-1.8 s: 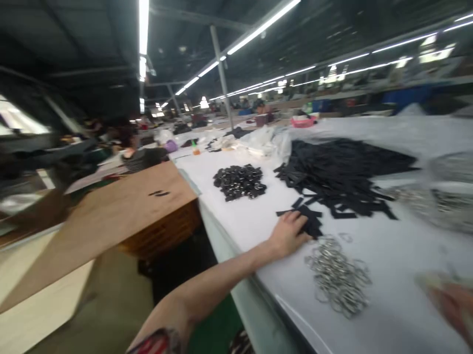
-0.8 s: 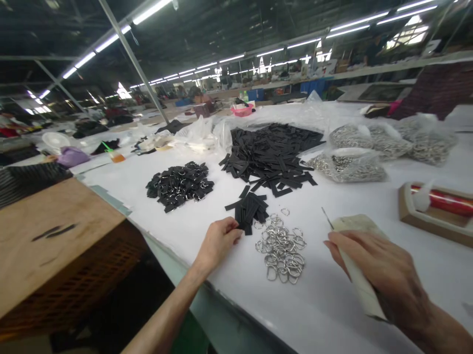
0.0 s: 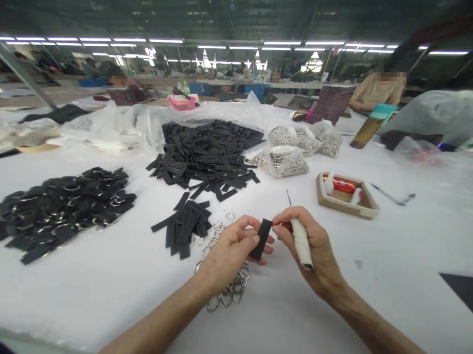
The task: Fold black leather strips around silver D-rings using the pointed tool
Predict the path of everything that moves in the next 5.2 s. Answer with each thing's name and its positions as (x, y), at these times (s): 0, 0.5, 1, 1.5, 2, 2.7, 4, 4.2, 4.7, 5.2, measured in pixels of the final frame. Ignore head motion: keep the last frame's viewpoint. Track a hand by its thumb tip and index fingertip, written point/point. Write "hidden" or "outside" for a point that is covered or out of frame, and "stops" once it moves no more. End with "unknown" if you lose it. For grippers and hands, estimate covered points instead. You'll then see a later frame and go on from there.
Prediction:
pointed awl with white wrapped handle: (300, 236) (279, 268) (239, 325) (250, 306) (263, 289) (274, 259) (290, 238) (282, 244) (286, 245) (287, 253)
black leather strip: (261, 239) (213, 219) (189, 254) (224, 256) (199, 265) (222, 239) (256, 248) (258, 249) (257, 246) (250, 242)
silver D-ring: hidden hidden hidden hidden (250, 265) (261, 249) (270, 227) (268, 233) (267, 232) (257, 237)
left hand: (265, 234)/(265, 233) (225, 215)/(226, 217) (197, 255)/(206, 248) (226, 258)/(231, 263) (209, 264)/(208, 267) (234, 236)/(236, 241) (264, 246)/(268, 246) (263, 247)/(269, 243) (262, 245)/(264, 222) (260, 238)/(261, 230)
right hand: (278, 227)/(279, 224) (258, 259)/(255, 251) (232, 316)/(225, 322) (248, 293)/(239, 302) (254, 283)/(249, 287) (265, 256)/(261, 253) (279, 231)/(279, 232) (274, 237)/(270, 239) (280, 239)/(273, 242) (274, 244)/(270, 249)

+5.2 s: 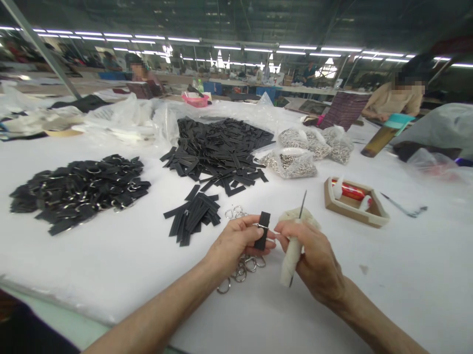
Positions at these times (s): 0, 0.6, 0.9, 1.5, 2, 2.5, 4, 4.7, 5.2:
pointed awl with white wrapped handle: (295, 246) (285, 256) (293, 247) (296, 235) (300, 235) (300, 236) (295, 238) (294, 238) (327, 228)
black leather strip: (262, 231) (263, 230) (263, 228) (270, 223) (270, 224) (272, 227) (269, 228) (269, 229) (266, 234)
silver D-ring: (266, 229) (266, 231) (267, 236) hidden hidden hidden hidden hidden (273, 241)
left hand: (268, 231)/(269, 224) (265, 232)/(264, 225) (268, 227)/(266, 231) (276, 230)/(282, 236) (274, 230)/(278, 235) (276, 233)/(279, 241) (279, 234)/(276, 240) (277, 235)/(278, 241) (272, 234)/(273, 240)
right hand: (282, 237)/(278, 241) (276, 242)/(274, 256) (272, 237)/(276, 235) (279, 228)/(287, 230) (281, 226)/(289, 227) (280, 229)/(287, 226) (279, 231)/(282, 231) (279, 233)/(283, 230) (294, 220)/(304, 226)

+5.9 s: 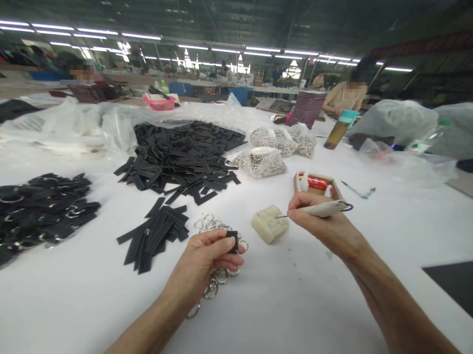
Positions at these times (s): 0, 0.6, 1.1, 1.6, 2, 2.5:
pointed awl with white wrapped handle: (318, 209) (298, 216) (322, 209) (300, 222) (295, 225) (291, 222)
black leather strip: (232, 241) (236, 243) (237, 245) (242, 247) (245, 251) (244, 257)
silver D-ring: (242, 246) (245, 246) (244, 253) (248, 256) (250, 260) (248, 267)
left hand: (240, 239)/(238, 244) (242, 240)/(245, 247) (241, 244)/(247, 249) (249, 251)/(253, 253) (251, 253)/(256, 258) (252, 256)/(254, 267)
right hand: (291, 213)/(294, 219) (281, 223)/(281, 227) (291, 211)/(296, 219) (271, 227)/(276, 234) (266, 233)/(271, 238) (263, 231)/(272, 239)

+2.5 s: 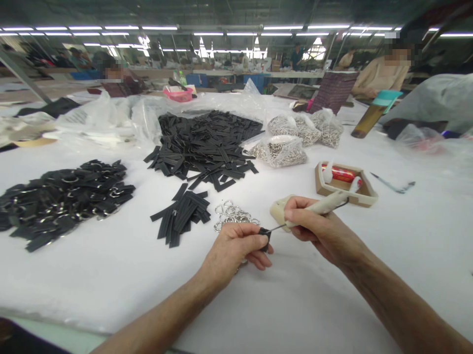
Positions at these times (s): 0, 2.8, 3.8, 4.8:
pointed awl with white wrapped handle: (316, 208) (267, 245) (255, 252) (293, 231)
black leather strip: hidden hidden (225, 200) (256, 242)
right hand: (285, 215)/(294, 224) (268, 244)/(257, 245) (255, 243)/(250, 252) (278, 224)/(276, 223)

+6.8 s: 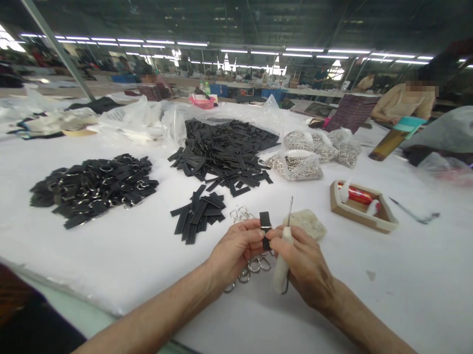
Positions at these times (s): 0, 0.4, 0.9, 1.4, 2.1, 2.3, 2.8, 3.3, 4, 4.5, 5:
pointed awl with white wrapped handle: (285, 250) (288, 253) (301, 236) (302, 230) (305, 232) (303, 232) (304, 234) (304, 235) (370, 217) (355, 212) (343, 215)
black leather strip: (266, 230) (266, 228) (272, 228) (274, 228) (276, 232) (275, 231) (274, 231) (273, 233) (270, 235) (272, 235) (273, 238)
silver D-ring: (267, 228) (267, 228) (276, 235) hidden hidden hidden hidden hidden (277, 246) stops
left hand: (268, 233)/(268, 225) (265, 233)/(262, 223) (278, 230)/(280, 234) (281, 237)/(285, 239) (284, 241)/(287, 240) (283, 240)/(287, 243) (281, 238)/(280, 242) (280, 238)/(282, 244) (275, 234)/(278, 242) (278, 235)/(280, 243) (279, 238)/(281, 246)
right hand: (276, 248)/(266, 249) (280, 250)/(267, 250) (283, 233)/(288, 228) (282, 233)/(292, 223) (285, 233)/(295, 228) (284, 234)/(292, 229) (283, 235)/(293, 229) (281, 234)/(293, 230) (337, 206)/(336, 219) (328, 211)/(332, 217) (322, 217)/(327, 224)

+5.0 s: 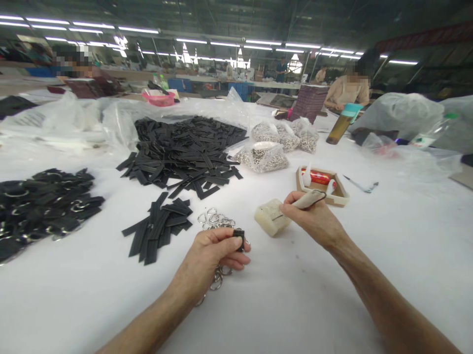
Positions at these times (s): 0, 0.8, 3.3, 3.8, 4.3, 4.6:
pointed awl with white wrapped handle: (302, 203) (299, 212) hidden hidden (263, 252) (260, 255)
black leather strip: (239, 240) (245, 242) (86, 243) hidden hidden hidden
left hand: (244, 238)/(248, 246) (250, 246)/(256, 248) (88, 236)/(104, 241) unknown
right hand: (285, 207)/(289, 214) (270, 212)/(279, 224) unknown

